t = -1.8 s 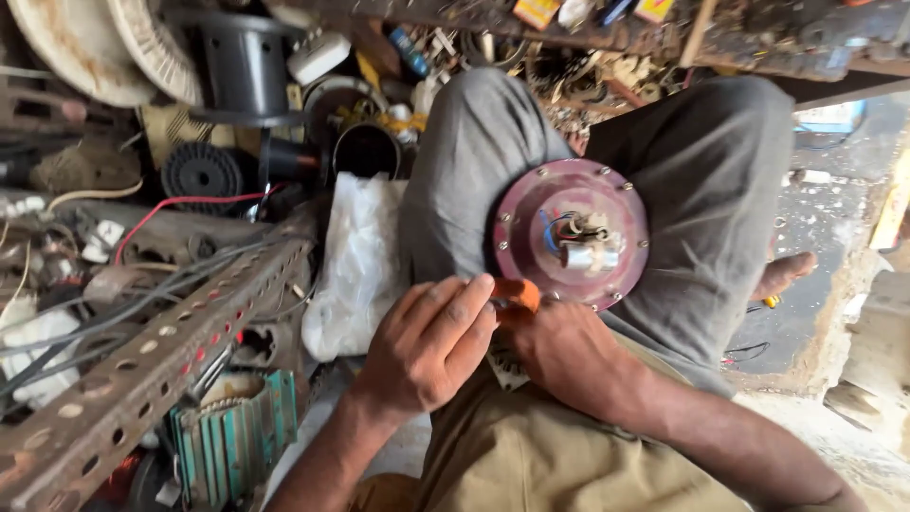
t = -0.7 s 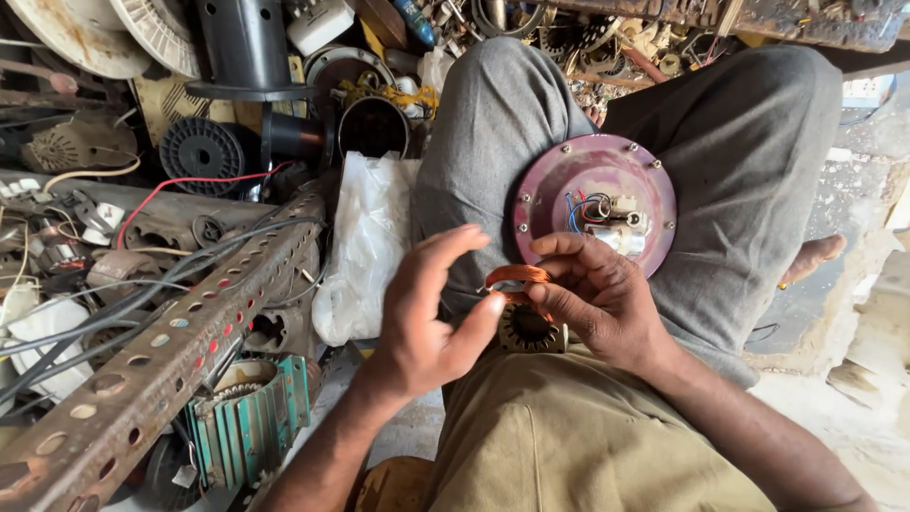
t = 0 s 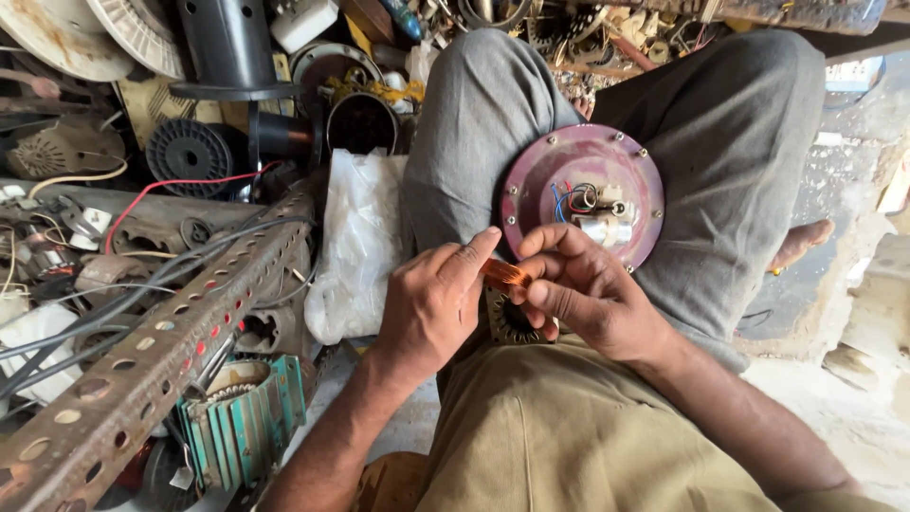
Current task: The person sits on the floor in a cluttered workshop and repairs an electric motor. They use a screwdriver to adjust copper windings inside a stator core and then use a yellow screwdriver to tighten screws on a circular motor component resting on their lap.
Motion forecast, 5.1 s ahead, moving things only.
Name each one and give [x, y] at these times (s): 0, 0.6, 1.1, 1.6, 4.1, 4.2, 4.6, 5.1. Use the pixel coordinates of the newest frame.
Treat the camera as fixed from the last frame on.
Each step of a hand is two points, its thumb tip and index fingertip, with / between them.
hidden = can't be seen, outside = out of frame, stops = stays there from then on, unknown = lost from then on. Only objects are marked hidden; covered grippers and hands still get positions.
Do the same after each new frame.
copper wire coil: [506, 276] [501, 280] [527, 283] [525, 283] hidden hidden [418, 309] [504, 368]
square metal stator core: [518, 317] [518, 317] [518, 317] [518, 317] hidden hidden [584, 290] [631, 330]
left hand: [479, 264]/[491, 222] [481, 292]/[461, 224] [476, 332]/[451, 294] [477, 307]/[447, 287] unknown
right hand: [536, 289]/[524, 254] [543, 269]/[530, 251] [573, 263]/[545, 244] [570, 259]/[542, 242] unknown

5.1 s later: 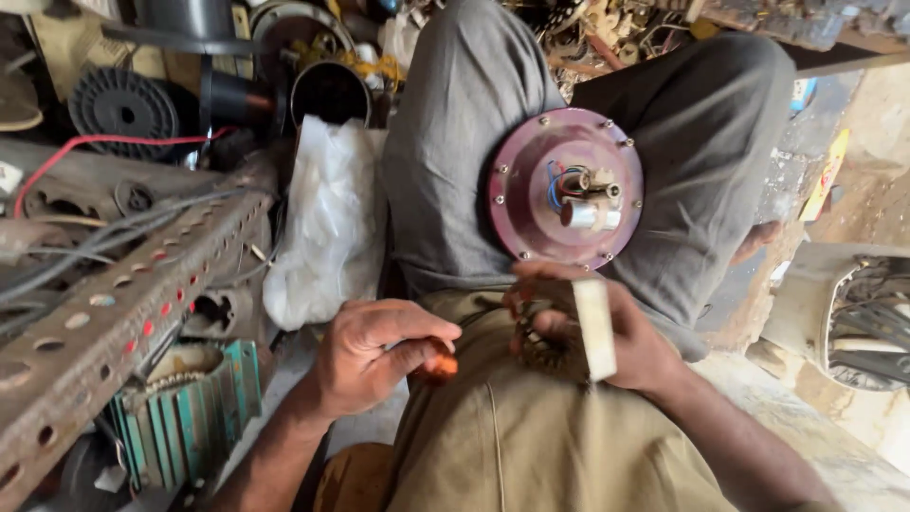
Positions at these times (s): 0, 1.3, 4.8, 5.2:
copper wire coil: [441, 366] [531, 389] hidden [545, 397]
square metal stator core: [566, 329] [567, 385] hidden [573, 397]
left hand: [440, 347]/[454, 328] [514, 377]/[512, 367] unknown
right hand: [537, 325]/[513, 273] [566, 379]/[550, 311] [512, 354]/[489, 301] [582, 382]/[550, 329]

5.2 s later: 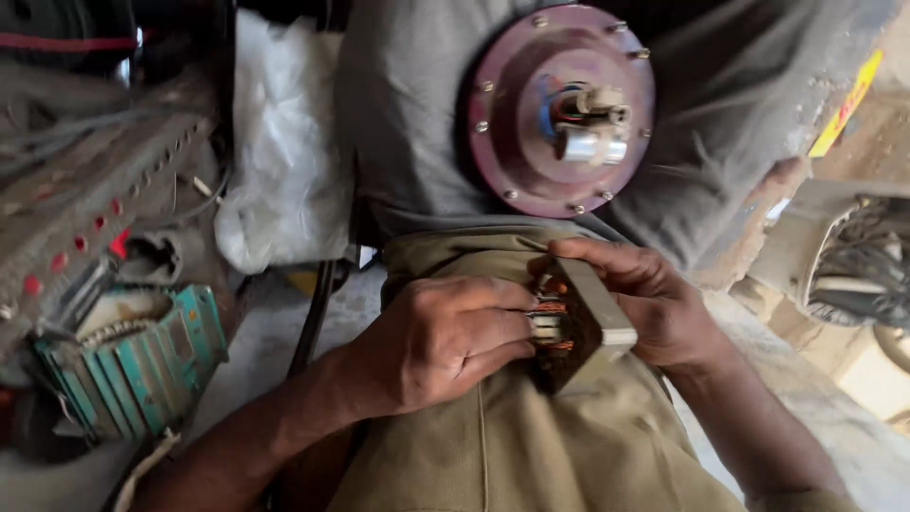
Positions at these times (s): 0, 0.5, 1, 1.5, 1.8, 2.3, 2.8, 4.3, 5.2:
copper wire coil: [552, 324] [541, 348] [536, 354] [551, 359] [539, 368] [530, 315] hidden [540, 396] [549, 408]
square metal stator core: [583, 324] [580, 343] [573, 347] [582, 357] [570, 369] [562, 316] hidden [574, 401] [578, 413]
blue-handled screwdriver: hidden hidden hidden hidden hidden outside hidden [408, 409] [435, 456]
left hand: [515, 361]/[521, 333] [519, 409]/[516, 358] [511, 401]/[497, 379] [495, 403]/[518, 376] [499, 406]/[510, 374] [393, 39]/outside outside [503, 413]/[501, 397] [505, 447]/[522, 435]
right hand: [590, 309]/[557, 251] [586, 337]/[556, 267] [565, 349]/[545, 275] [575, 366]/[540, 298] [561, 356]/[536, 298] [560, 296]/[543, 251] [637, 246]/[604, 187] [557, 405]/[547, 318] [614, 431]/[568, 289]

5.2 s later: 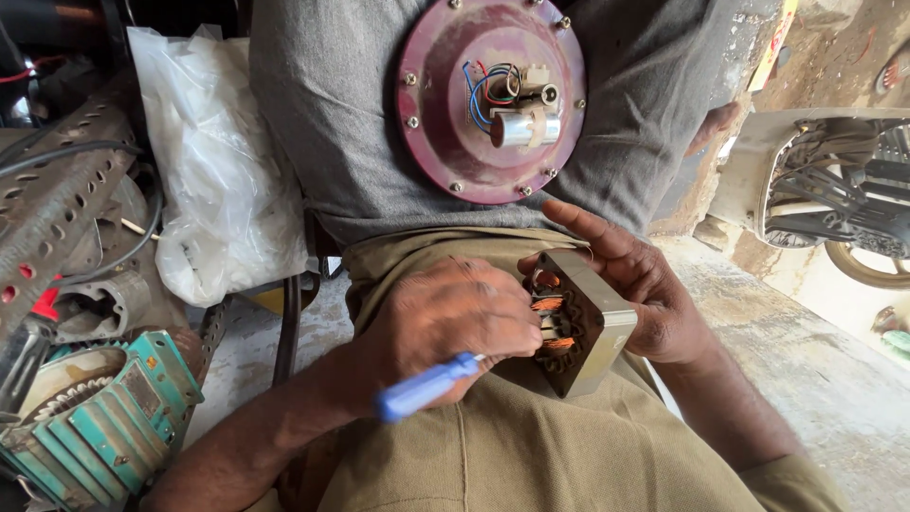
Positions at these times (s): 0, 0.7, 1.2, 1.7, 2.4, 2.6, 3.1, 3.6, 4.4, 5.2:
blue-handled screwdriver: [455, 370] [490, 364] [464, 362] [452, 392] [450, 363] [455, 384] [475, 371] [460, 370] [437, 368] [432, 371]
left hand: [519, 359]/[534, 339] [529, 336]/[542, 326] [511, 350]/[537, 334] [502, 372]/[529, 355] [498, 355]/[524, 341] [499, 369]/[524, 353] [513, 357]/[534, 339] [497, 365]/[524, 334] [503, 364]/[512, 345] [518, 351]/[514, 331]
right hand: [619, 325]/[553, 210] [622, 324]/[555, 212] [607, 323]/[559, 212] [595, 327]/[560, 220] [609, 317]/[559, 221] [591, 318]/[559, 228] [594, 316]/[553, 227] [601, 313]/[557, 232] [603, 305]/[551, 227] [606, 312]/[548, 224]

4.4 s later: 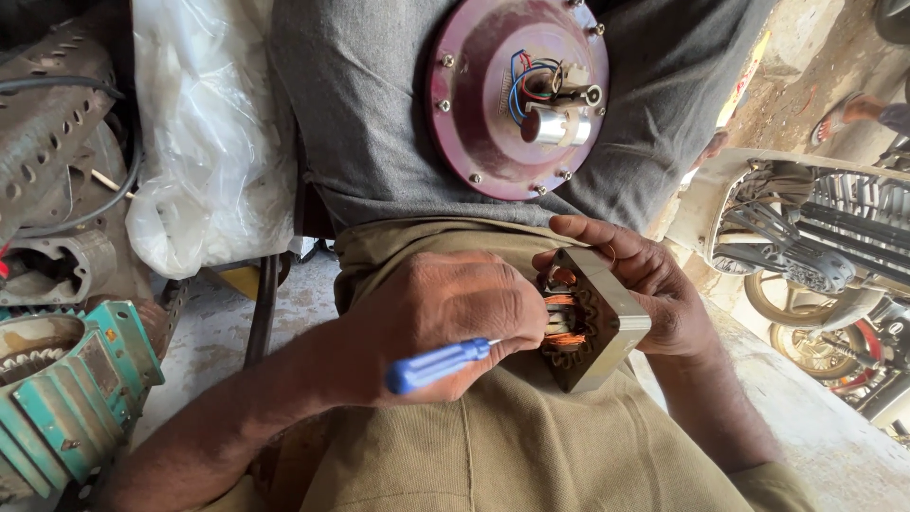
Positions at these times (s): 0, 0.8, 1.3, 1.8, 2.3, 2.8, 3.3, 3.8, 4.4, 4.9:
copper wire coil: [562, 321] [557, 321] [559, 326] [551, 330] [554, 334] [557, 328] [570, 336] [551, 335] [553, 343] [547, 337]
square metal stator core: [593, 319] [588, 318] [584, 323] [582, 326] [588, 330] [582, 327] [591, 332] [579, 335] stops
blue-handled screwdriver: [466, 353] [464, 354] [485, 370] [466, 363] [444, 367] [494, 359] [515, 370] [474, 377] [475, 381] [467, 393]
left hand: [523, 354]/[541, 334] [543, 341]/[546, 320] [519, 357]/[545, 336] [516, 347]/[528, 336] [525, 355]/[530, 340] [528, 349]/[550, 331] [535, 366]/[569, 351] [510, 363]/[533, 339] [516, 359]/[538, 346] [512, 352]/[515, 347]
right hand: [615, 303]/[562, 224] [619, 310]/[560, 220] [623, 323]/[558, 230] [601, 318]/[562, 230] [606, 320]/[564, 233] [598, 314]/[557, 234] [612, 319]/[557, 237] [606, 329]/[556, 240] stops

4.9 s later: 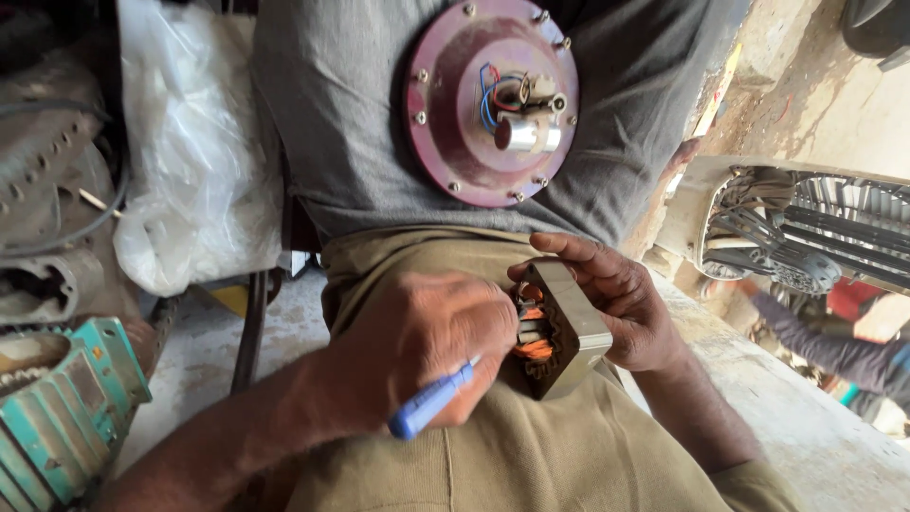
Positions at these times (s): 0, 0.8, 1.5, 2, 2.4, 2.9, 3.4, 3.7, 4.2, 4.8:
copper wire coil: [532, 333] [534, 337] [535, 332] [537, 327] [546, 322] [539, 321] [533, 318] [532, 308] [555, 303] [519, 337]
square metal stator core: [559, 329] [561, 334] [558, 330] [557, 325] [574, 321] [566, 324] [554, 319] [562, 313] [576, 320] [557, 333]
blue-handled screwdriver: [452, 385] [461, 378] [463, 370] [473, 369] [467, 409] [502, 383] [484, 364] [285, 224] [546, 322] [576, 298]
left hand: [495, 344]/[497, 338] [500, 340]/[490, 346] [514, 348]/[503, 343] [505, 344]/[508, 338] [512, 368]/[552, 338] [502, 343]/[524, 321] [496, 354]/[511, 318] [366, 204]/[384, 207] [562, 306]/[563, 284] [599, 315]/[628, 268]
right hand: [584, 323]/[543, 242] [566, 319]/[542, 243] [589, 321]/[540, 241] [585, 329]/[536, 239] [586, 305]/[534, 234] [589, 316]/[532, 239] [580, 307]/[528, 235] [558, 296]/[529, 233] [556, 312]/[532, 240] [544, 305]/[530, 271]

